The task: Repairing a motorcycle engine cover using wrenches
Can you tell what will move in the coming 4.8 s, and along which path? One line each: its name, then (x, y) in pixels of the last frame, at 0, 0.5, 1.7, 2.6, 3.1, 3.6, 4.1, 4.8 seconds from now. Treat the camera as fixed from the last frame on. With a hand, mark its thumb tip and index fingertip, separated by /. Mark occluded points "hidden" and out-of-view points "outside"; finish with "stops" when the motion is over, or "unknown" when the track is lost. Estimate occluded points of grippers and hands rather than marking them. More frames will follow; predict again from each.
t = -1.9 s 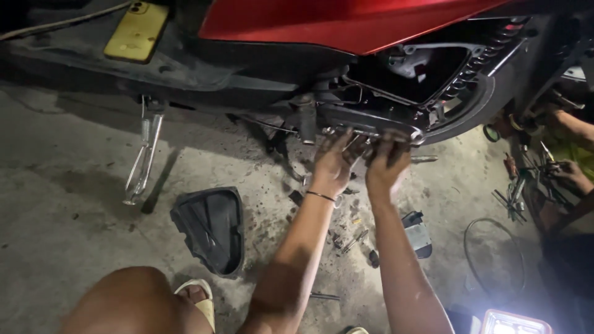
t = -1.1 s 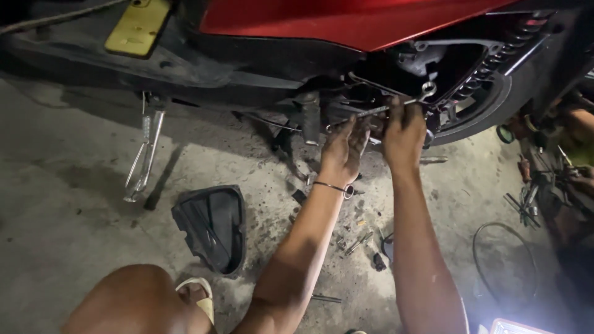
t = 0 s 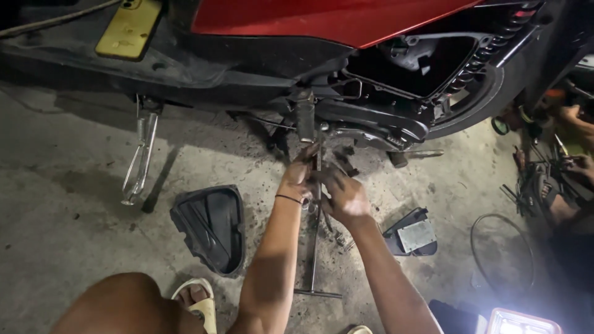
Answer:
long silver ring wrench: (319, 167) (372, 121) (337, 162) (371, 114) (365, 131) (313, 169) (370, 124) (369, 116)
left hand: (321, 148)/(326, 145) (348, 121)/(348, 120) (328, 140)/(334, 140) (345, 122)/(347, 118) (340, 125)/(343, 126) (316, 148)/(324, 145) (343, 124)/(343, 127) (342, 119)/(341, 124)
right hand: (315, 187)/(320, 176) (383, 120)/(370, 123) (332, 168)/(331, 159) (388, 104)/(381, 115) (376, 130)/(371, 136) (305, 184)/(312, 177) (385, 119)/(370, 124) (375, 116)/(372, 118)

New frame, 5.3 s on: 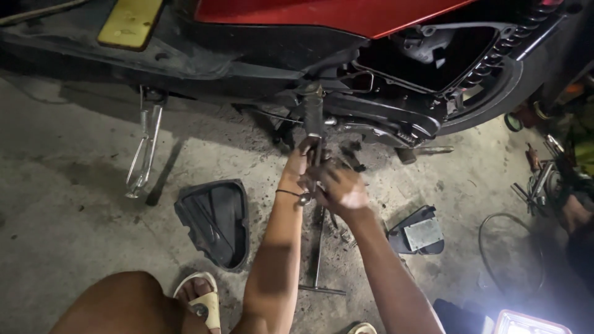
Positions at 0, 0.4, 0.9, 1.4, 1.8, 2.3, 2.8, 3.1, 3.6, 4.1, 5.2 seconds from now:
long silver ring wrench: (317, 162) (365, 132) (384, 110) (383, 101) (373, 131) (318, 166) (383, 113) (386, 110) (371, 145) (314, 165) (382, 112)
left hand: (325, 148)/(331, 149) (323, 134)/(332, 129) (360, 126)/(357, 127) (360, 106)/(371, 111) (351, 116)/(360, 124) (327, 137)/(331, 143) (361, 114)/(359, 121) (369, 118)/(367, 120) (352, 127)/(354, 132) (321, 159)/(326, 156) (360, 116)/(358, 122)
right hand: (309, 182)/(314, 177) (368, 132)/(362, 134) (401, 97)/(383, 111) (397, 88)/(391, 100) (382, 129)/(376, 132) (313, 182)/(317, 174) (402, 102)/(386, 114) (407, 94)/(395, 106) (382, 144)/(375, 143) (306, 191)/(310, 182) (388, 103)/(382, 115)

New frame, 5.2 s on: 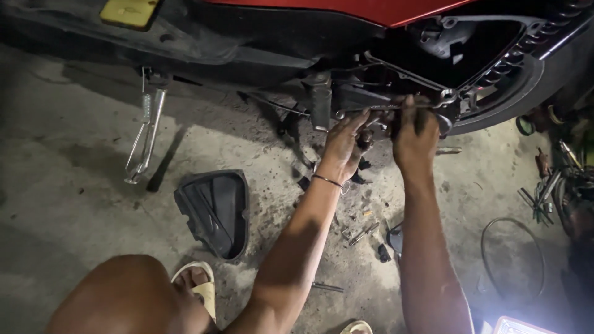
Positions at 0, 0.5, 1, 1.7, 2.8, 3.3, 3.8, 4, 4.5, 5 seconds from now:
long silver ring wrench: (394, 108) (345, 159) (364, 141) (391, 113) (393, 95) (390, 112) (325, 163) (334, 157) (401, 112) (398, 95)
left hand: (369, 110)/(367, 117) (345, 144)/(348, 136) (346, 126)/(344, 134) (367, 113)/(361, 118) (364, 105)/(362, 112) (364, 112)/(364, 115) (335, 139)/(337, 147) (333, 131)/(336, 139) (370, 108)/(374, 114) (367, 101)/(369, 104)
right hand: (401, 99)/(393, 110) (342, 168)/(339, 158) (368, 139)/(359, 136) (415, 104)/(394, 108) (398, 86)/(401, 88) (398, 111)/(394, 114) (317, 172)/(320, 159) (325, 161)/(329, 148) (406, 98)/(411, 97) (400, 80)/(408, 81)

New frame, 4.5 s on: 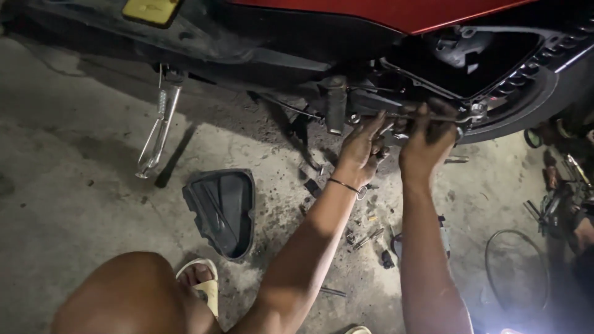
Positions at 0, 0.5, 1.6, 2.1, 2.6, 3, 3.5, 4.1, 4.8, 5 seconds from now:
long silver ring wrench: (415, 117) (412, 100) (373, 152) (413, 118) (413, 107) (364, 147) (371, 142) (417, 102) (408, 125) (369, 158)
left hand: (384, 112)/(387, 118) (381, 105)/(383, 108) (361, 133)/(362, 135) (385, 116)/(383, 120) (381, 108)/(382, 111) (358, 128)/(360, 134) (352, 128)/(346, 142) (389, 103)/(388, 108) (379, 119)/(379, 125) (357, 135)/(358, 144)
right hand: (421, 103)/(426, 103) (416, 86)/(423, 86) (372, 155)/(367, 154) (431, 110)/(432, 105) (412, 96)/(417, 94) (360, 154)/(360, 145) (366, 153)/(360, 143) (419, 86)/(418, 91) (416, 129)/(412, 130) (370, 186)/(371, 167)

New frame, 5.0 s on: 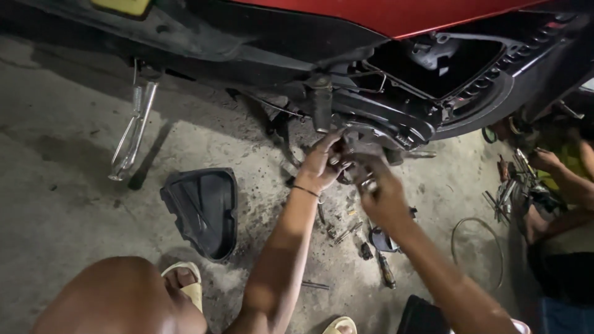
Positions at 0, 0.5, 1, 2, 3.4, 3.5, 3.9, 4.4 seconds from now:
long silver ring wrench: (353, 153) (380, 129) (391, 110) (372, 125) (378, 128) (364, 145) (363, 147) (388, 107)
left hand: (341, 131)/(342, 139) (357, 119)/(357, 127) (366, 110)/(364, 114) (351, 118)/(354, 123) (353, 121)/(359, 121) (345, 129)/(350, 130) (345, 126)/(347, 132) (364, 108)/(361, 114)
right hand: (354, 180)/(355, 161) (393, 131)/(384, 131) (414, 101)/(404, 108) (384, 138)/(379, 128) (389, 138)/(385, 145) (366, 161)/(367, 168) (368, 167)/(367, 159) (415, 96)/(408, 102)

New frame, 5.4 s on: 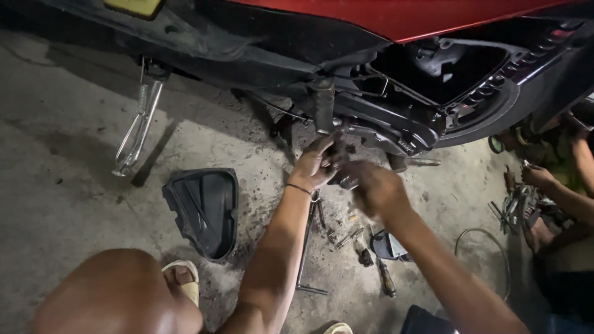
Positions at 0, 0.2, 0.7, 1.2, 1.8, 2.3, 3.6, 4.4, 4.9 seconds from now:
long silver ring wrench: (342, 155) (376, 128) (392, 113) (336, 160) (389, 114) (389, 114) (387, 114) (370, 122) (388, 110)
left hand: (335, 139)/(336, 147) (354, 122)/(356, 126) (368, 110)/(367, 119) (337, 137)/(338, 151) (365, 109)/(357, 119) (362, 112)/(365, 114) (363, 112)/(362, 114) (347, 122)/(349, 123) (363, 111)/(361, 114)
right hand: (351, 177)/(350, 176) (395, 142)/(392, 141) (425, 106)/(414, 107) (338, 198)/(344, 191) (420, 111)/(410, 114) (416, 111)/(409, 115) (412, 113)/(404, 111) (392, 128)/(384, 127) (424, 109)/(411, 105)

